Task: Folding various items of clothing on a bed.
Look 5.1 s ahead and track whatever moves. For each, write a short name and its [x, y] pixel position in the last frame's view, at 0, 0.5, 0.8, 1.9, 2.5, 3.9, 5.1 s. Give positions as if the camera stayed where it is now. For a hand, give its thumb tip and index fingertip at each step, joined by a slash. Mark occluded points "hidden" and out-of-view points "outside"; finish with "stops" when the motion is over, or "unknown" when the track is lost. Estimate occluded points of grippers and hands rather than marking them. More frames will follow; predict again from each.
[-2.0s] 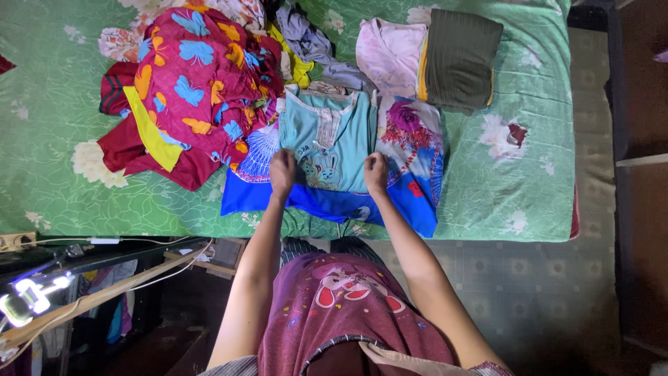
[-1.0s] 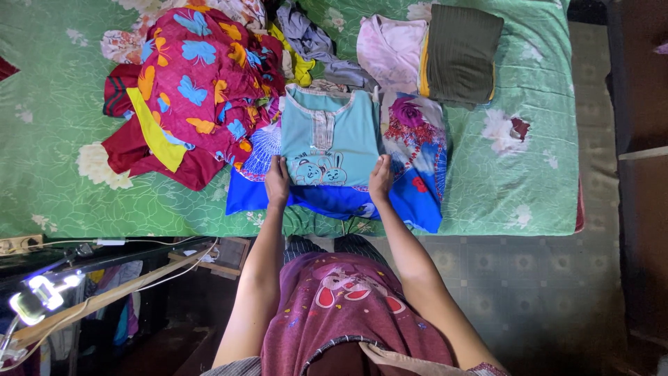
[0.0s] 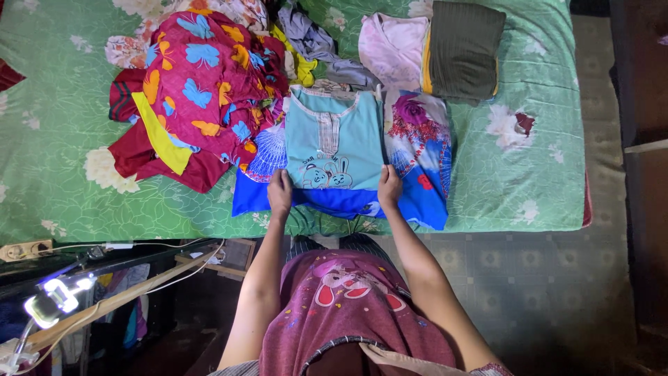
turquoise shirt with bunny print: [334, 139] [330, 143] [330, 142] [329, 145] [328, 151] [327, 162] [330, 171]
left hand: [285, 170]/[285, 173] [283, 180]/[280, 184] [282, 167]/[284, 172] [283, 159]/[284, 166] [281, 146]/[283, 154] [294, 131]/[295, 130] [283, 126]/[288, 126]
right hand: [383, 165]/[383, 167] [380, 171]/[382, 174] [375, 161]/[377, 169] [375, 154]/[377, 160] [370, 146]/[375, 153] [371, 130]/[369, 138] [379, 127]/[378, 130]

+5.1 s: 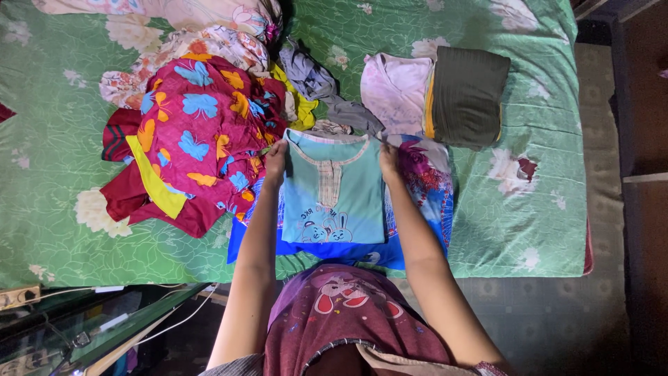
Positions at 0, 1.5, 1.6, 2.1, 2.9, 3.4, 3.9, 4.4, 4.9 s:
turquoise shirt with bunny print: [333, 189] [334, 178] [333, 179] [332, 178] [331, 173] [323, 166] stops
left hand: [285, 140]/[290, 139] [280, 164]/[278, 172] [284, 163]/[283, 173] [282, 164]/[280, 169] [296, 139]/[281, 129] [302, 137]/[287, 124] [306, 141]/[292, 132] stops
right hand: [382, 141]/[382, 143] [382, 160]/[392, 165] [377, 158]/[389, 167] [376, 160]/[381, 165] [380, 137]/[388, 135] [365, 126]/[375, 115] [349, 144]/[349, 128] [352, 137]/[364, 126] [367, 109]/[361, 108]

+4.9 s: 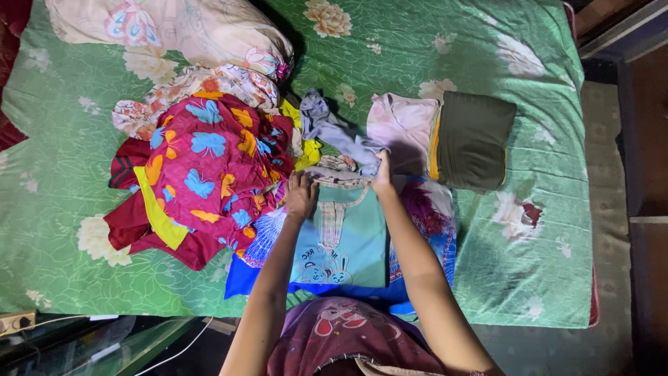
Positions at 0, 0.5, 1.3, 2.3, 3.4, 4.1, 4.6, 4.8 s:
turquoise shirt with bunny print: [338, 234] [338, 234] [338, 234] [338, 234] [341, 227] [341, 225] [342, 218] [341, 215]
crumpled grey garment: [336, 134] [338, 160] [305, 141] [328, 99] stops
left hand: [316, 183]/[306, 174] [339, 193]/[342, 165] [286, 140]/[275, 126] [297, 175]/[282, 166] [298, 174]/[288, 171] [301, 174]/[295, 173] [298, 179]/[290, 172] [319, 193]/[314, 185]
right hand: [378, 152]/[372, 150] [369, 152]/[363, 165] [368, 148]/[384, 137] [387, 177]/[398, 174] [382, 175]/[386, 176] [383, 173]/[386, 173] [385, 171]/[394, 162] [364, 187]/[375, 168]

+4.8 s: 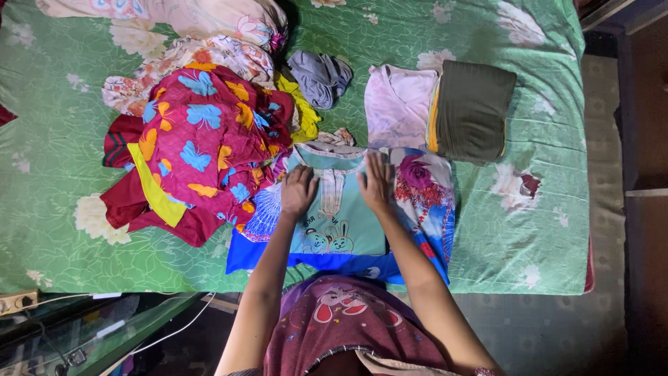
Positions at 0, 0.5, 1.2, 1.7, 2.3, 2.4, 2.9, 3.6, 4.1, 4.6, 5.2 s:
turquoise shirt with bunny print: [336, 202] [336, 202] [336, 202] [336, 199] [333, 197] [334, 197] [343, 187] [375, 139] [379, 126] [374, 129] [381, 124]
left hand: [313, 178]/[309, 169] [311, 188]/[297, 166] [308, 188]/[295, 169] [300, 189]/[284, 179] [293, 184]/[289, 191] [294, 184]/[289, 186] [308, 172]/[299, 164] [340, 124]/[332, 122] [344, 122]/[333, 112] [346, 136]/[346, 130] [367, 115]/[361, 125]
right hand: [359, 171]/[370, 151] [368, 186]/[383, 164] [371, 189]/[385, 170] [370, 189]/[389, 182] [364, 181]/[380, 183] [365, 182]/[380, 181] [378, 171]/[393, 167] [407, 126]/[421, 124] [408, 115]/[422, 117] stops

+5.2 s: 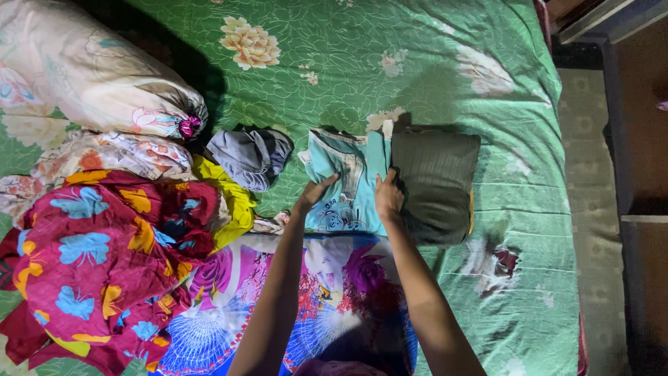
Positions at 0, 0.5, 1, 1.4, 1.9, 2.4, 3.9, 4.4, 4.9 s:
left hand: [334, 176]/[331, 180] [319, 181]/[312, 180] [310, 172]/[303, 168] [306, 188]/[295, 192] [306, 196]/[291, 195] [335, 211]/[330, 189] [340, 217]/[330, 191] [332, 196]/[323, 174] [338, 190]/[323, 167]
right hand: [376, 176]/[391, 172] [377, 174]/[391, 172] [382, 176]/[394, 173] [372, 179]/[391, 173] [380, 186]/[391, 180] [346, 207]/[357, 182] [348, 208]/[364, 184] [355, 191]/[365, 171] [349, 189]/[370, 165]

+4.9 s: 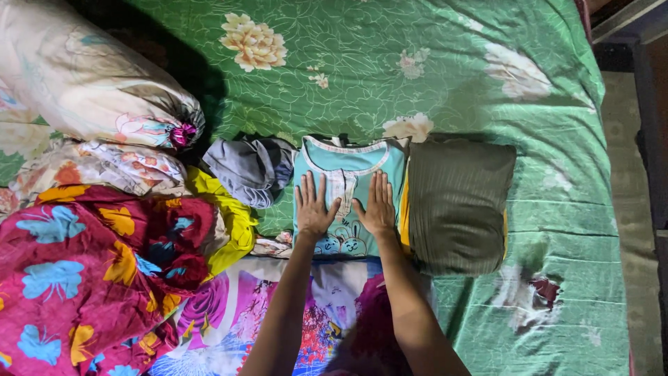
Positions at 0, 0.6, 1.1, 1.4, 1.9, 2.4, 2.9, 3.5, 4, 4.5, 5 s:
left hand: [340, 200]/[323, 174] [327, 198]/[309, 175] [332, 229]/[320, 202] [326, 225]/[308, 202] [332, 235]/[325, 211] [312, 221]/[285, 205] [326, 227]/[321, 204] [299, 212]/[280, 194] [306, 256]/[300, 244] [297, 297]/[287, 274] [298, 310]/[289, 287]
right hand: [353, 199]/[376, 173] [360, 196]/[388, 176] [346, 227]/[357, 201] [356, 220]/[383, 198] [344, 231]/[350, 207] [359, 217]/[387, 199] [347, 223]/[352, 200] [365, 206]/[384, 191] [343, 245]/[354, 230] [339, 294]/[347, 272] [340, 298]/[352, 276]

